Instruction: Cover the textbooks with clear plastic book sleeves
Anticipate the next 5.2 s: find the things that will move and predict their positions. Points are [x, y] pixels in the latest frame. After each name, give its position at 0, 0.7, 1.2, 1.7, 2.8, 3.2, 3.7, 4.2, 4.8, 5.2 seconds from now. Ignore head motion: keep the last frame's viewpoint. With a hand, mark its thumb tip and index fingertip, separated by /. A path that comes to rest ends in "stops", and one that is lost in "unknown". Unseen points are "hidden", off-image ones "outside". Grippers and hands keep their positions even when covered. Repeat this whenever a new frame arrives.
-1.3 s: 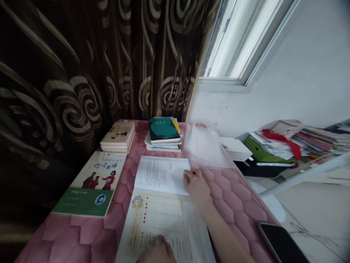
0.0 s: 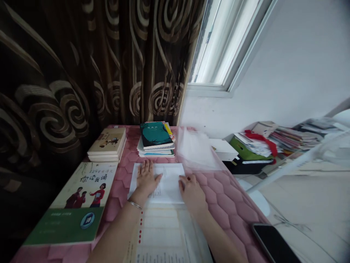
left hand: [160, 174]/[151, 162] [157, 177]/[154, 164] [160, 174]/[152, 163] [138, 170]/[136, 164] [155, 173]/[153, 163] [150, 171]/[147, 163] [137, 170]/[134, 164] [140, 191]/[136, 181] [139, 194]/[137, 185] [139, 194]/[137, 184]
right hand: [182, 181]/[180, 178] [144, 170]/[148, 160] [165, 172]/[173, 163] [169, 172]/[177, 164] [153, 170]/[158, 163] [170, 170]/[177, 163] [170, 171]/[177, 164] [170, 171]/[176, 163] [131, 175]/[140, 171] [133, 162]/[142, 162]

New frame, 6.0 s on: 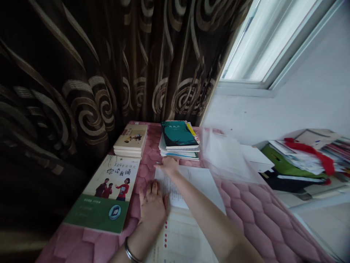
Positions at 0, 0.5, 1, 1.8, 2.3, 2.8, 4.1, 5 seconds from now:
blue math textbook in clear sleeve: [184, 215] [184, 215] [185, 215] [182, 213] [183, 213] [186, 217] [170, 221] [168, 220]
left hand: [163, 195]/[159, 183] [163, 194]/[159, 183] [163, 194]/[159, 183] [171, 172]/[165, 161] [171, 172]/[165, 161] [150, 185]/[146, 176] [214, 214]/[205, 194] [216, 215]/[205, 194]
right hand: [155, 164]/[162, 164] [161, 164]/[165, 162] [166, 175]/[167, 164] [194, 175]/[196, 167] [214, 183]/[212, 178] [226, 213]/[221, 196] unknown

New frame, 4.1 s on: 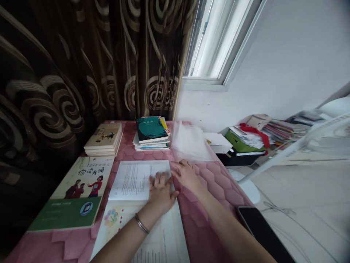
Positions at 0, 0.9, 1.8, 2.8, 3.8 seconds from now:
left hand: [177, 191]/[172, 177] [178, 191]/[172, 177] [178, 191]/[172, 177] [170, 180]/[159, 161] [171, 181]/[163, 163]

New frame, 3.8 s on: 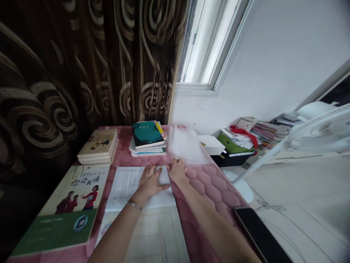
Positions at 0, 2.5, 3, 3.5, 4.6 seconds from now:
blue math textbook in clear sleeve: [140, 213] [164, 204] [165, 195] [154, 194] [152, 193]
left hand: [169, 187]/[161, 168] [118, 230]/[129, 227] [112, 206]/[120, 198] [124, 194]/[129, 189] [132, 197]/[132, 189]
right hand: [169, 164]/[172, 162] [201, 188]/[208, 194] unknown

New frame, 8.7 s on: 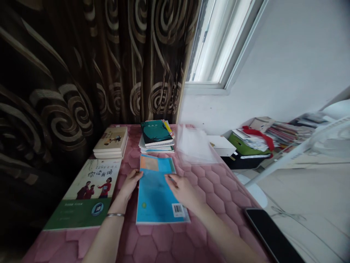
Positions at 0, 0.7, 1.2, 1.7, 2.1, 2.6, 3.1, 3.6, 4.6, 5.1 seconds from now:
blue math textbook in clear sleeve: [159, 188] [165, 188] [168, 191] [165, 187] [165, 188] [163, 188] [167, 181] [169, 178] [169, 178] [166, 180]
left hand: [145, 172]/[142, 175] [179, 171]/[176, 165] [145, 179]/[141, 177] [137, 182]/[141, 172] [143, 178]/[144, 169] [144, 169]/[142, 164] [148, 157]/[146, 158] [149, 159]/[146, 156] [144, 155]/[140, 160] [142, 154]/[142, 154]
right hand: [166, 178]/[164, 178] [175, 188]/[168, 174] [183, 179]/[182, 181] [180, 176]/[180, 179] [181, 178]/[178, 171] [180, 179]/[177, 172] [185, 176]/[188, 167] [190, 178]/[188, 172] [190, 183]/[190, 172] [186, 176]/[184, 172]

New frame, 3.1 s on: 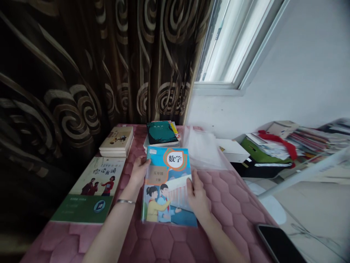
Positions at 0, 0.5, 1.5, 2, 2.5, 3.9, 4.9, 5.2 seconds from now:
left hand: [151, 159]/[149, 159] [151, 161]/[148, 158] [146, 157]/[142, 161] [145, 155]/[145, 155] [152, 169]/[154, 160] [147, 184]/[146, 172] [164, 181]/[163, 172] [162, 170]/[159, 161]
right hand: [189, 180]/[193, 171] [194, 184]/[193, 176] [194, 189]/[194, 177] [190, 181]/[188, 176] [183, 181]/[181, 180] [181, 176]/[180, 173] [181, 179]/[182, 176] [181, 180]/[182, 178]

